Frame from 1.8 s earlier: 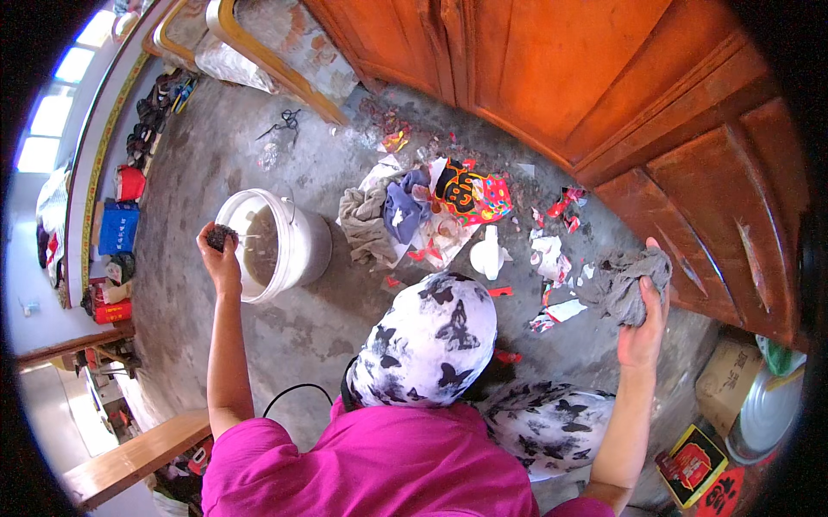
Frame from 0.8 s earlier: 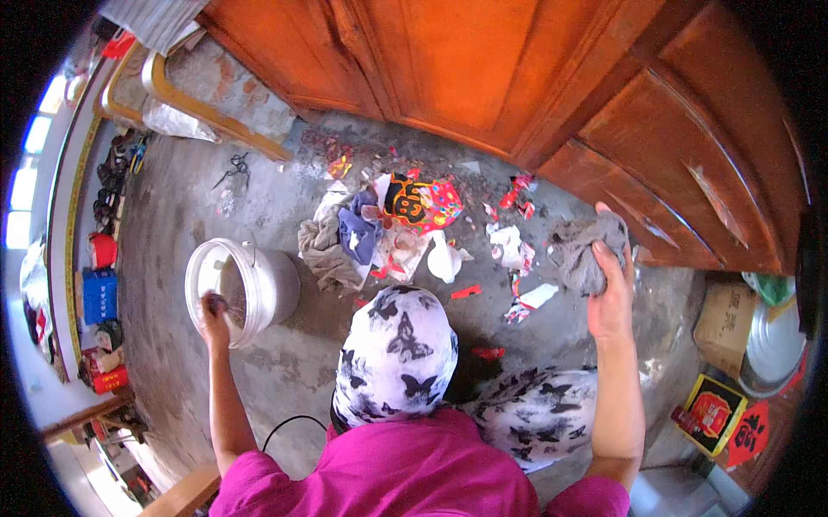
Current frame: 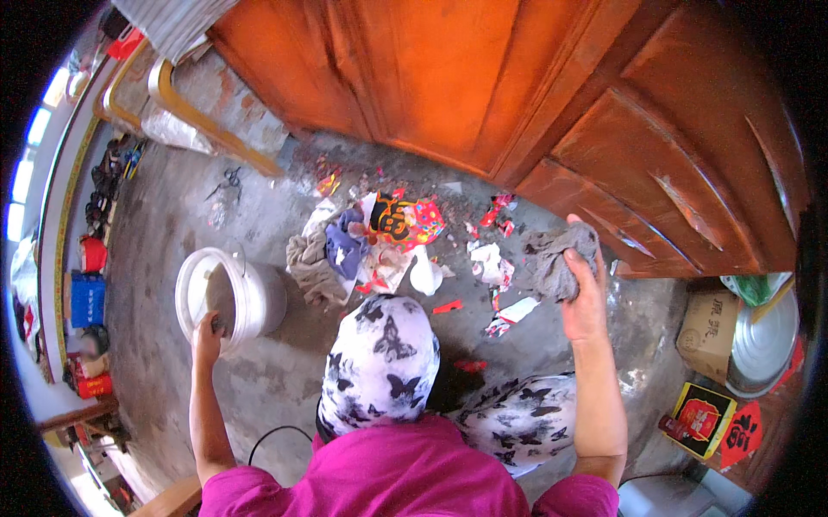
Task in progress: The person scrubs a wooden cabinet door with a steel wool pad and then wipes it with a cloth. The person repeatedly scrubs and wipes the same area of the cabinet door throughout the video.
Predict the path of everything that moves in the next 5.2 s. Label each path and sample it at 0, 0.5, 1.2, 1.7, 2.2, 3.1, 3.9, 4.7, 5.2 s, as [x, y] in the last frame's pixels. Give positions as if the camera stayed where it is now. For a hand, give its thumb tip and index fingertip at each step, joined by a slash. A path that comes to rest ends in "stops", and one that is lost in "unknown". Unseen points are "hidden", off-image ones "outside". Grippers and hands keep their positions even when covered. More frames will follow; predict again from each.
steel wool pad: [216, 324] [200, 318] [545, 217] [737, 228] [780, 183] [764, 161] [752, 148] [797, 223] [797, 244]
gray wiping cloth: [559, 261] [550, 263] [556, 192] [569, 254] [566, 279] [568, 287] [568, 293] [570, 289] [577, 295]
left hand: [214, 321]/[208, 310] [197, 312]/[187, 299] [558, 189]/[562, 195] [565, 232]/[575, 231] [567, 276]/[577, 275] [570, 290]/[578, 293] [570, 295]/[579, 297] [573, 293]/[583, 291] [578, 297]/[586, 294]
right hand: [567, 252]/[572, 219] [554, 255]/[569, 224] [570, 251]/[621, 196] [735, 219]/[761, 229] unknown

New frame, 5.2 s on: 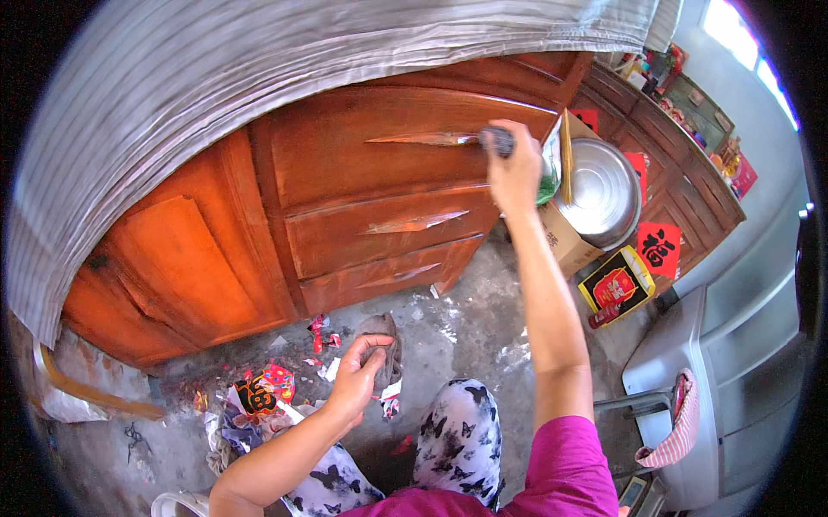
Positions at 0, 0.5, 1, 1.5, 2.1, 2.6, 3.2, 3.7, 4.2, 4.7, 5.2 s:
steel wool pad: [497, 141] [499, 145] [485, 147] [501, 146] [500, 145] [448, 143] [424, 141] [479, 148] [500, 144] [458, 149] [486, 140]
right hand: [482, 139]/[488, 123] [485, 151]/[486, 127] [477, 153]/[480, 130] [483, 140]/[496, 126] [489, 145]/[498, 128] [450, 149]/[446, 124] [430, 143]/[425, 125] [473, 133]/[489, 135] [488, 130]/[497, 135] [462, 136]/[473, 133] [480, 133]/[490, 132]

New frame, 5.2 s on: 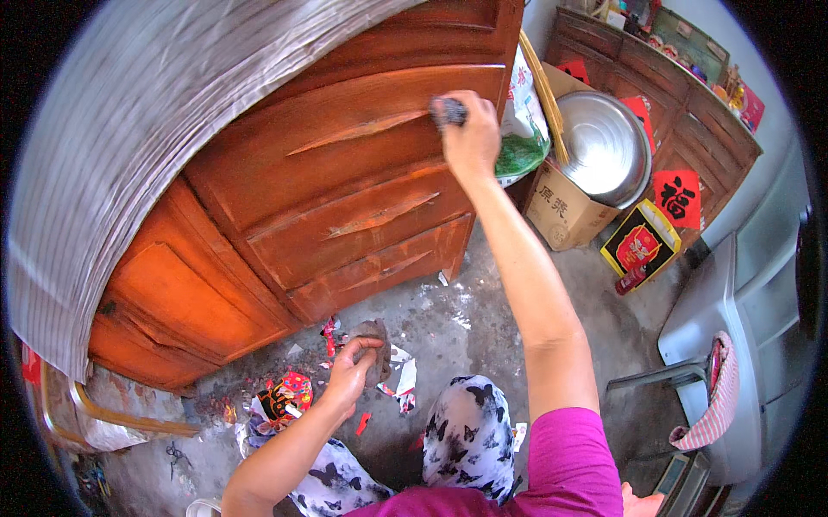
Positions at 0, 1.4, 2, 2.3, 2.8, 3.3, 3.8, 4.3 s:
steel wool pad: [449, 111] [428, 108] [422, 114] [329, 148] [474, 132] [505, 152] [488, 154] [497, 152]
gray wiping cloth: [370, 350] [380, 356] [378, 353] [380, 355] [384, 347] [373, 353] [383, 350] [390, 353]
right hand: [441, 106]/[451, 102] [432, 111]/[411, 98] [437, 109]/[408, 102] [353, 135]/[323, 131] [453, 128]/[477, 123] [495, 141]/[505, 142] [480, 141]/[488, 143] [483, 145]/[493, 143]

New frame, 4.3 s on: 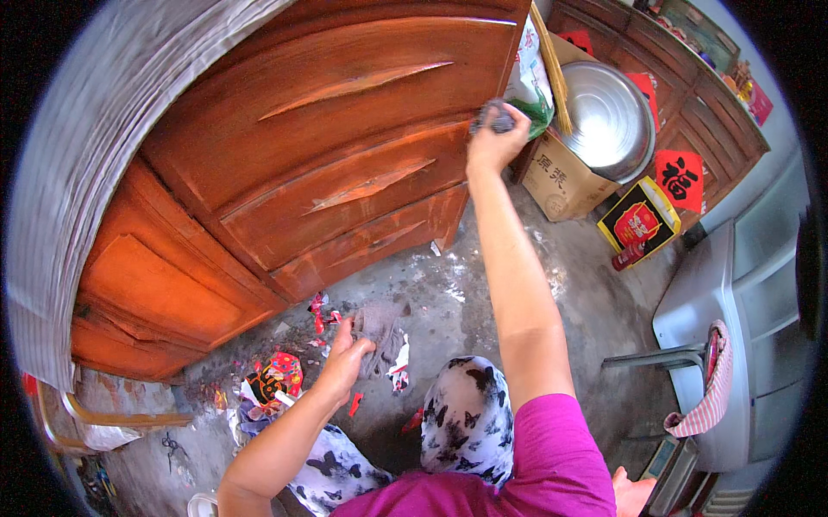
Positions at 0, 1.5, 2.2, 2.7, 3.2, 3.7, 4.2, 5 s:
steel wool pad: [494, 119] [355, 344] [337, 328] [410, 305] [455, 190] [456, 134] [489, 47] [353, 80]
gray wiping cloth: [379, 335] [377, 397] [362, 374] [393, 371] [391, 344] [396, 337] [399, 341] [399, 332]
small folding stool with pink seat: [631, 494] [588, 507] [442, 501] [426, 498] stops
left hand: [367, 336]/[365, 317] [352, 363]/[357, 361] [341, 345]/[344, 344] [393, 336]/[384, 328] [351, 311]/[346, 299] [355, 309]/[363, 303] [356, 312]/[368, 307] [359, 311]/[370, 305]
right hand: [479, 111]/[491, 109] outside [491, 515]/[496, 511] [462, 336]/[460, 307] [438, 192]/[459, 176] [451, 122]/[467, 116] [470, 43]/[481, 39] [418, 60]/[422, 46]

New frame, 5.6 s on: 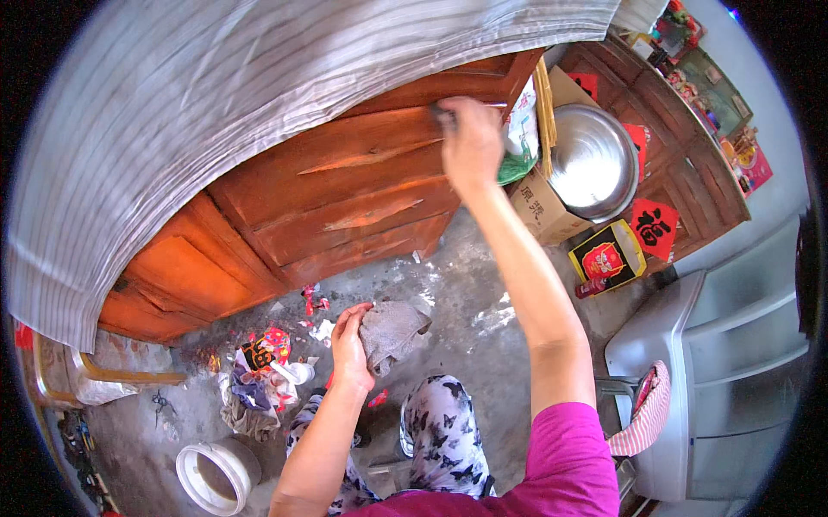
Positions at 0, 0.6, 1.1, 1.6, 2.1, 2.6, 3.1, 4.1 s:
steel wool pad: [444, 118] [502, 111] [434, 122] [504, 112] [509, 113] [495, 115] [292, 154] [475, 139]
gray wiping cloth: [391, 333] [392, 331] [393, 331] [392, 329] [378, 319] [387, 319] [380, 317] [368, 312]
left hand: [360, 311]/[370, 307] [359, 307]/[369, 303] [361, 308]/[373, 303] [358, 308]/[371, 303] [340, 304]/[367, 293] [348, 302]/[375, 293] [349, 303]/[374, 293] [333, 304]/[356, 291]
right hand: [455, 120]/[456, 104] [496, 110]/[502, 101] [447, 119]/[450, 106] [499, 105]/[507, 106] [505, 104]/[514, 105] [490, 109]/[499, 102] [301, 150]/[312, 134] [459, 136]/[467, 128]

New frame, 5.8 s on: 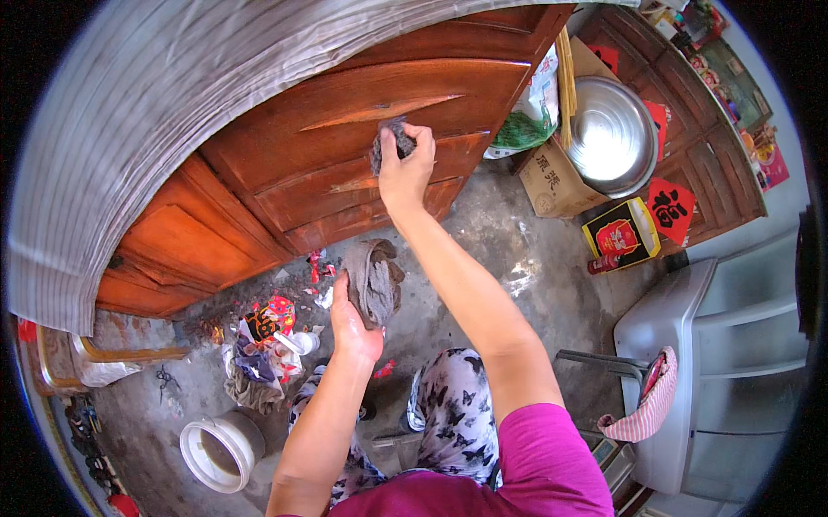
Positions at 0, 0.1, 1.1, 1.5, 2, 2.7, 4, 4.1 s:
steel wool pad: [393, 143] [435, 130] [450, 130] [361, 143] [364, 152] [458, 143] [467, 145] [507, 135]
gray wiping cloth: [374, 282] [377, 282] [358, 277] [357, 281] [365, 278] stops
left hand: [342, 274]/[368, 258] [343, 273]/[370, 257] [326, 268]/[351, 251] [324, 272]/[347, 256] [331, 271]/[353, 255] stops
right hand: [396, 128]/[413, 128] [431, 122]/[443, 124] [444, 123]/[455, 127] [364, 148]/[373, 137] [375, 150]/[385, 140] [455, 138]/[469, 137] [468, 134]/[471, 139] [509, 129]/[504, 132]

